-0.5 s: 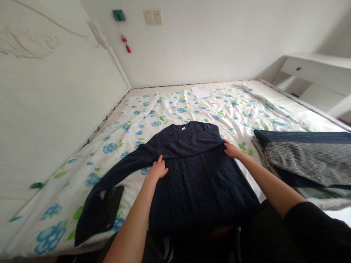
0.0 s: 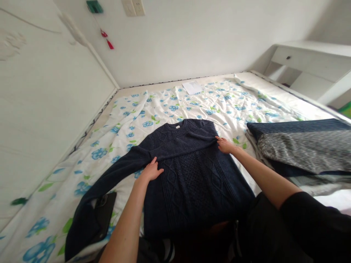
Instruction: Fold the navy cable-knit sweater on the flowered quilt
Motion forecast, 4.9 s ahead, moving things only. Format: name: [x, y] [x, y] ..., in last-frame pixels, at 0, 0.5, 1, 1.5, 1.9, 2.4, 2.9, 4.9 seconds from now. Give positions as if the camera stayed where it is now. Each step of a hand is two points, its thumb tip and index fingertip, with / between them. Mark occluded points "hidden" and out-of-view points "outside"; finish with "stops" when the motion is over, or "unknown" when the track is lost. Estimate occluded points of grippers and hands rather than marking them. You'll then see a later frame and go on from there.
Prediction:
left hand: [162, 169]/[159, 165] [161, 169]/[158, 165] [162, 169]/[158, 165] [160, 170]/[157, 164] [161, 170]/[158, 164] [164, 171]/[160, 165] [164, 170]/[160, 165] [123, 178]/[119, 169]
right hand: [220, 147]/[216, 146] [222, 139]/[223, 141] [215, 125]/[213, 122] [219, 124]/[219, 122] [217, 138]/[220, 139] [219, 134]/[223, 136] [218, 126]/[221, 129] [230, 176]/[230, 171]

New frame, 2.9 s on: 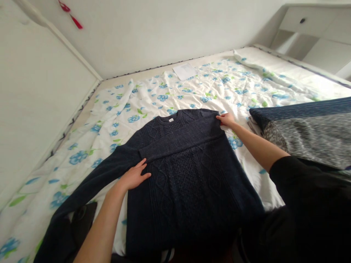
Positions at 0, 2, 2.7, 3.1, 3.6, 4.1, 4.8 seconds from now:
left hand: [151, 174]/[148, 166] [98, 190]/[94, 179] outside unknown
right hand: [214, 115]/[218, 118] [229, 179]/[228, 171] [214, 198]/[208, 186] [212, 195]/[206, 184] [206, 193]/[201, 182] [204, 141]/[207, 136] [210, 129]/[214, 129]

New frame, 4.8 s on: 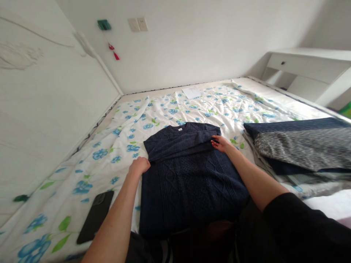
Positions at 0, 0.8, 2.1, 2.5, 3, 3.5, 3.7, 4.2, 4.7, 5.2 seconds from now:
right hand: [212, 136]/[215, 136] [219, 139]/[219, 140] [222, 144]/[225, 143] [220, 145]/[223, 144] [218, 145]/[218, 134] [206, 150]/[208, 141] [206, 150]/[207, 141] [206, 150]/[207, 141] [189, 141]/[190, 135] [212, 129]/[215, 127]

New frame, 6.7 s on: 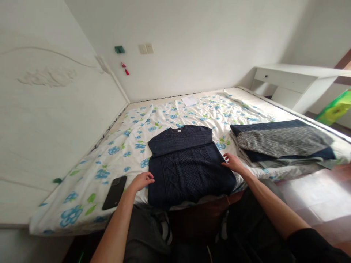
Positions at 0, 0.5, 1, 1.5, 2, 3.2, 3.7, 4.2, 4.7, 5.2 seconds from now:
left hand: [155, 182]/[153, 180] [162, 197]/[162, 198] [161, 200]/[161, 201] [160, 200]/[161, 200] [154, 203]/[155, 204] [150, 207]/[149, 206] [172, 201]/[171, 197] [169, 206]/[168, 206] [155, 195]/[146, 202] [154, 197]/[147, 201]
right hand: [222, 164]/[223, 161] [223, 174]/[222, 174] [229, 177]/[228, 177] [232, 175]/[236, 177] [232, 175]/[238, 179] [238, 175]/[244, 176] [216, 190]/[213, 185] [218, 192]/[218, 191] [230, 170]/[233, 172] [233, 177]/[240, 178]

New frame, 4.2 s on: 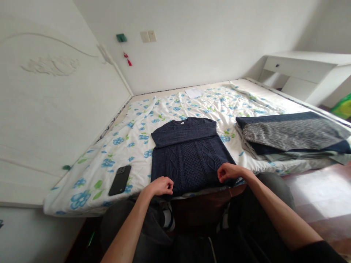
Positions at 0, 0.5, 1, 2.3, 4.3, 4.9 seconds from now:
navy cable-knit sweater: [189, 152] [189, 152] [189, 153] [188, 150] [187, 154] [182, 129]
left hand: [171, 194]/[170, 193] [157, 183]/[148, 189] [157, 185]/[149, 188] [190, 160]/[195, 154] [161, 129]/[162, 133] [149, 111]/[150, 110]
right hand: [220, 182]/[220, 181] [233, 161]/[236, 163] [235, 169]/[243, 169] [197, 178]/[198, 160] [207, 127]/[207, 128] [211, 106]/[211, 103]

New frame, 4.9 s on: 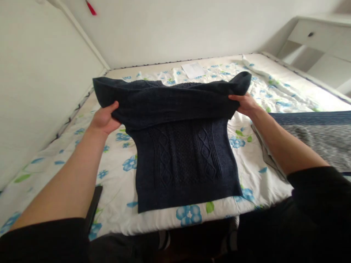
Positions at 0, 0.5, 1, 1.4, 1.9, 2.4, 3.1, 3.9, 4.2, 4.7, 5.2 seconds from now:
navy cable-knit sweater: [180, 131] [188, 177] [188, 181] [190, 188] [190, 186] [190, 177] [190, 177] [190, 178] [191, 180] [191, 182] [190, 176]
left hand: [122, 102]/[126, 99] [130, 187]/[130, 184] [139, 215]/[137, 203] [136, 198]/[136, 195] [143, 179]/[141, 180] [148, 162]/[145, 158] [148, 178]/[145, 171] [136, 183]/[126, 184] [142, 225]/[131, 226] [141, 237]/[129, 228] [135, 173]/[129, 174]
right hand: [227, 96]/[227, 91] [242, 157]/[243, 156] [239, 178]/[239, 170] [235, 165]/[239, 165] [229, 160]/[233, 162] [232, 154]/[233, 153] [232, 159]/[233, 157] [240, 158]/[242, 157] [246, 185]/[255, 189] [247, 199]/[262, 200] [245, 155]/[246, 154]

